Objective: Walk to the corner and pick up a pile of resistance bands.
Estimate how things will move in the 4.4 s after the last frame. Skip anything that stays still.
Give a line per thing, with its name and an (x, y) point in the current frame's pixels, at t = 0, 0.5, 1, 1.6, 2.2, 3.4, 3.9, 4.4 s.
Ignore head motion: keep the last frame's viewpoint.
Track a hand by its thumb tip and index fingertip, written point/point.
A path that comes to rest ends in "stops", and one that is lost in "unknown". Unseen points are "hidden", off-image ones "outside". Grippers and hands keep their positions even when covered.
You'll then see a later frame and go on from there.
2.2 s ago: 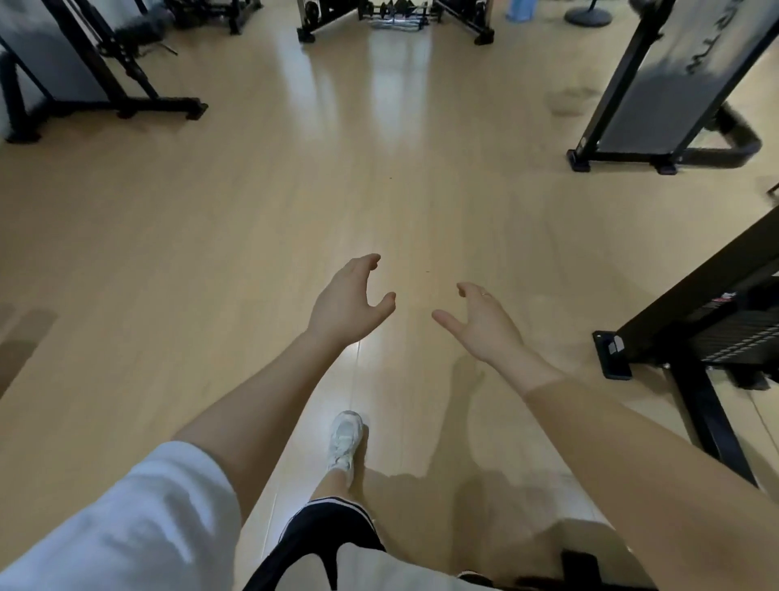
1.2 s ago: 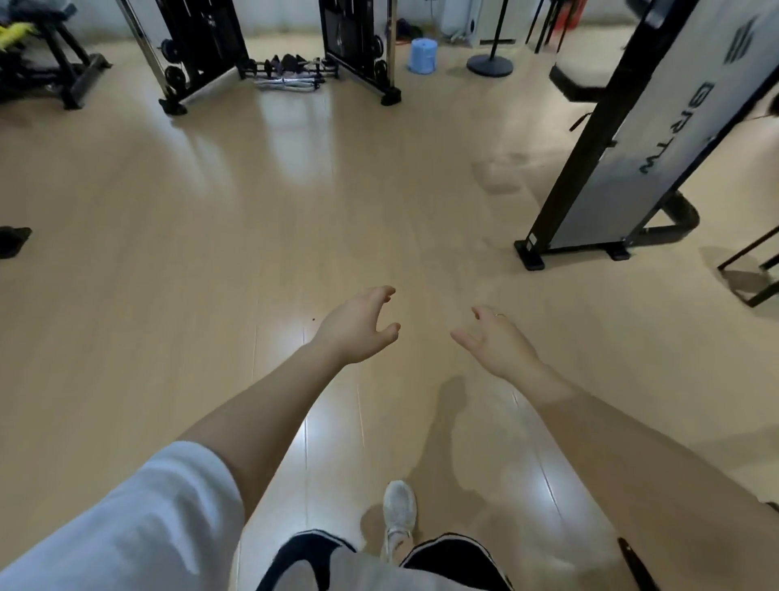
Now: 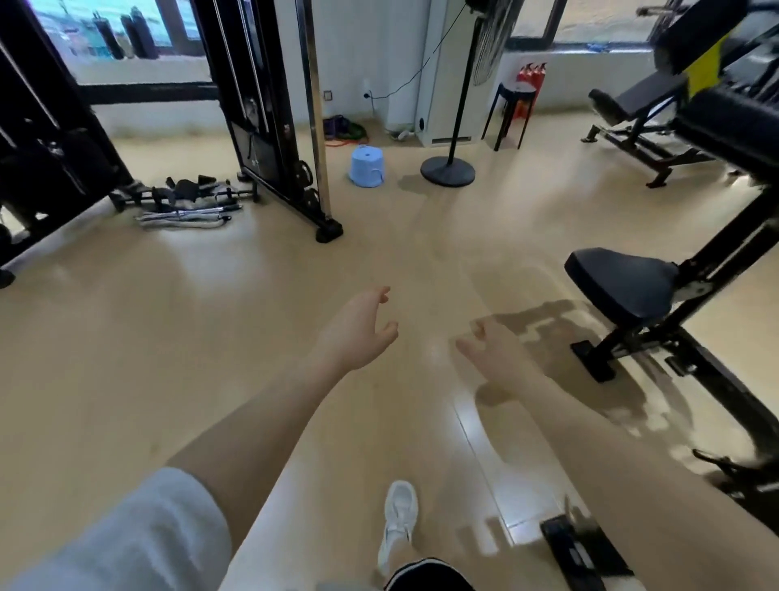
left hand: (393, 318)/(384, 281) (361, 161)/(352, 150) (412, 90)/(407, 84) (415, 70)/(410, 69) (344, 40)/(337, 40) (307, 70)/(303, 73) (327, 122)/(324, 124) (330, 123)/(329, 121)
right hand: (457, 339)/(475, 326) (414, 177)/(424, 173) (437, 106)/(445, 108) (430, 79)/(433, 84) (361, 60)/(364, 67) (322, 77)/(326, 83) (335, 125)/(333, 127) (335, 123)/(334, 123)

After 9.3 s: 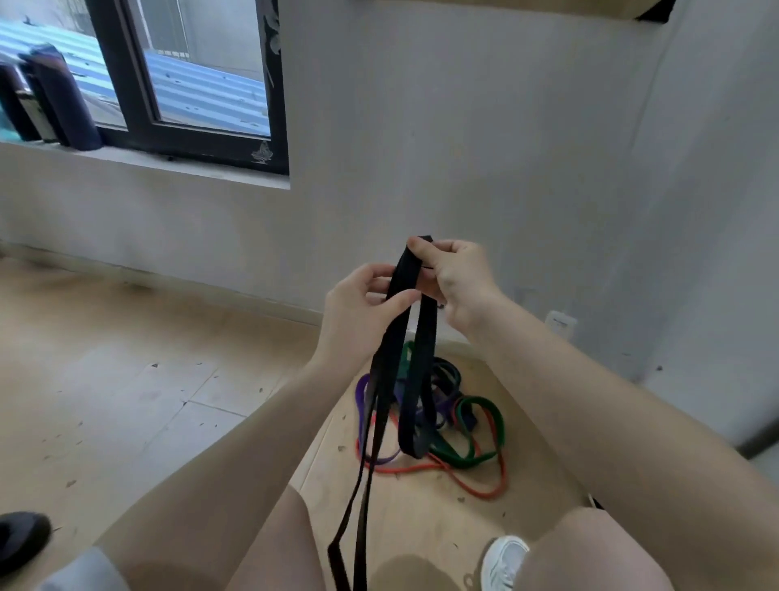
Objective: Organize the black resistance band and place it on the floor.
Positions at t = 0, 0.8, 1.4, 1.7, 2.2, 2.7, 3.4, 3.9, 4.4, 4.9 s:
black resistance band: (393, 341) (414, 371) (392, 382) (415, 345) (423, 404) (423, 382) (431, 360) (370, 363) (357, 376) (365, 387)
left hand: (413, 287)/(403, 268) (434, 306)/(445, 287) (415, 358)/(403, 334) (401, 354)/(397, 338) (459, 334)/(447, 317) (410, 355)/(430, 365) (439, 301)/(437, 295) (347, 318)/(340, 316) (308, 342)/(301, 339) (298, 344)/(292, 342)
right hand: (408, 241)/(417, 249) (455, 313)/(468, 297) (422, 323)/(432, 313) (465, 301)/(479, 293) (454, 338)/(440, 305) (452, 321)/(445, 304) (427, 382)/(423, 368) (472, 408)/(474, 414) (467, 391)/(467, 400) (499, 425)/(490, 420)

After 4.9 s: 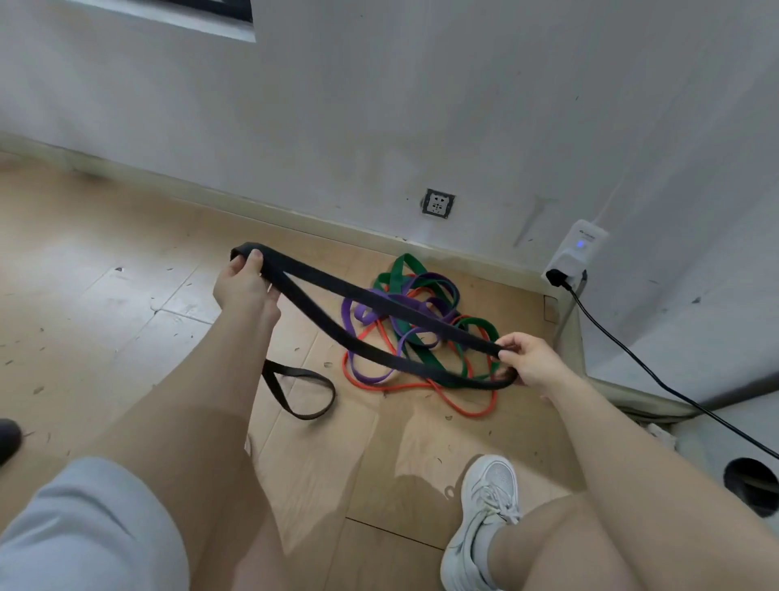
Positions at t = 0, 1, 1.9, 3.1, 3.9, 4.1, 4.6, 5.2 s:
black resistance band: (347, 311) (460, 304) (455, 310) (424, 351) (417, 340) (406, 346) (435, 282) (451, 273)
left hand: (261, 255)/(254, 252) (445, 232)/(456, 206) (450, 209)/(459, 189) (446, 273)/(455, 247) (449, 283)/(458, 248) (431, 257)/(445, 234) (404, 187)/(415, 169) (445, 150)/(451, 162)
right hand: (502, 358)/(493, 353) (465, 243)/(473, 221) (461, 304)/(457, 281) (441, 243)/(458, 229) (470, 217)/(455, 207) (464, 218)/(474, 189) (431, 288)/(439, 259) (451, 317)/(456, 292)

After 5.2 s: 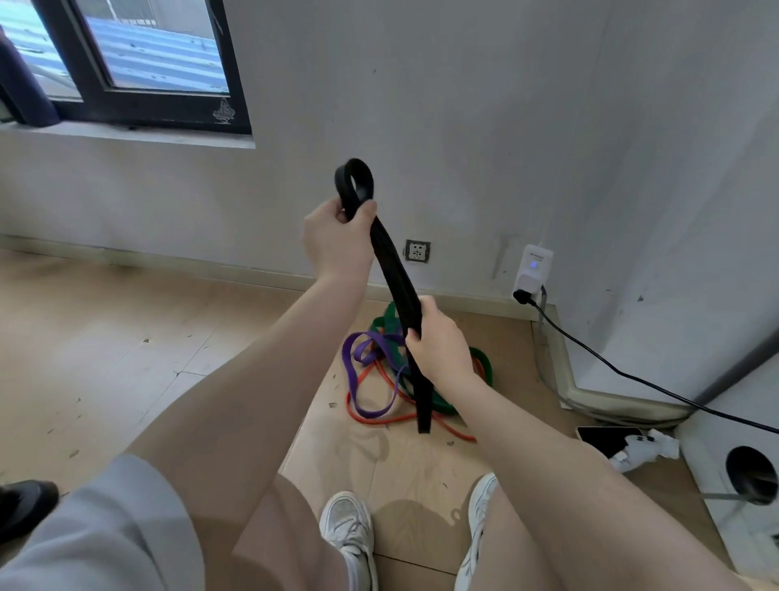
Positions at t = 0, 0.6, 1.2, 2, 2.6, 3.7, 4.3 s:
black resistance band: (397, 286) (354, 315) (363, 331) (358, 337) (340, 325) (394, 253) (410, 283)
red resistance band: (402, 416) (402, 416) (402, 416) (398, 424) (453, 392) stops
purple resistance band: (374, 359) (374, 359) (374, 359) (398, 376) (423, 405) stops
green resistance band: (432, 378) (432, 378) (432, 378) (433, 370) (450, 456) stops
left hand: (371, 201)/(372, 207) (350, 238)/(354, 229) (367, 306)/(370, 302) (359, 321)/(361, 309) (345, 326)/(348, 311) (370, 197)/(313, 173) (408, 253)/(408, 247)
right hand: (410, 326)/(412, 306) (402, 358)/(404, 339) (390, 343)/(399, 323) (401, 373)/(400, 367) (385, 440)/(395, 391) (408, 264)/(406, 242) (402, 295)/(417, 275)

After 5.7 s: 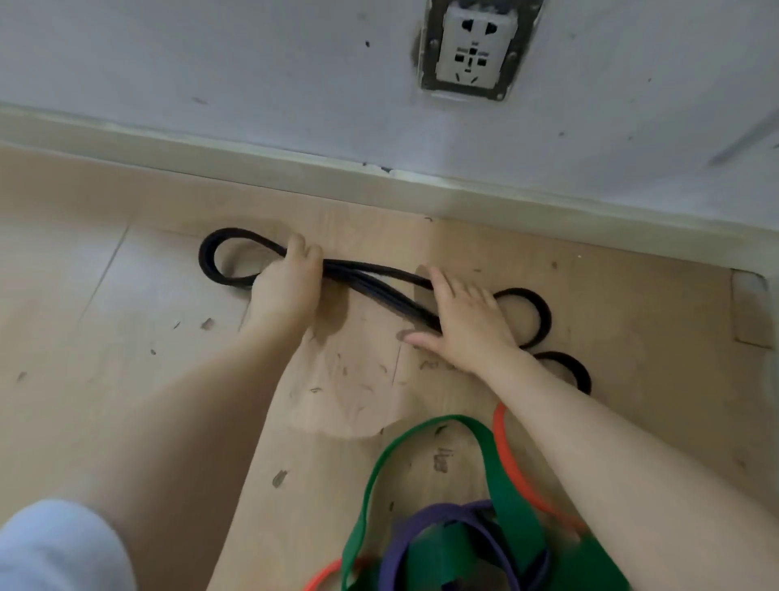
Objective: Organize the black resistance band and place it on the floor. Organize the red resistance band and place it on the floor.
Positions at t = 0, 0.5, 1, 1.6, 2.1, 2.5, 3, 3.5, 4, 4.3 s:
black resistance band: (377, 286) (408, 300) (423, 287) (415, 279) hidden hidden hidden hidden hidden hidden
red resistance band: (514, 469) (514, 469) (514, 469) (514, 469) outside hidden hidden hidden hidden hidden
left hand: (292, 284)/(306, 252) (399, 316)/(407, 293) (388, 296)/(402, 280) (408, 307)/(412, 277) (453, 491)/(467, 443) unknown
right hand: (405, 328)/(429, 265) (538, 292)/(539, 287) (484, 381)/(496, 302) (484, 363)/(491, 330) (556, 509)/(552, 487) unknown

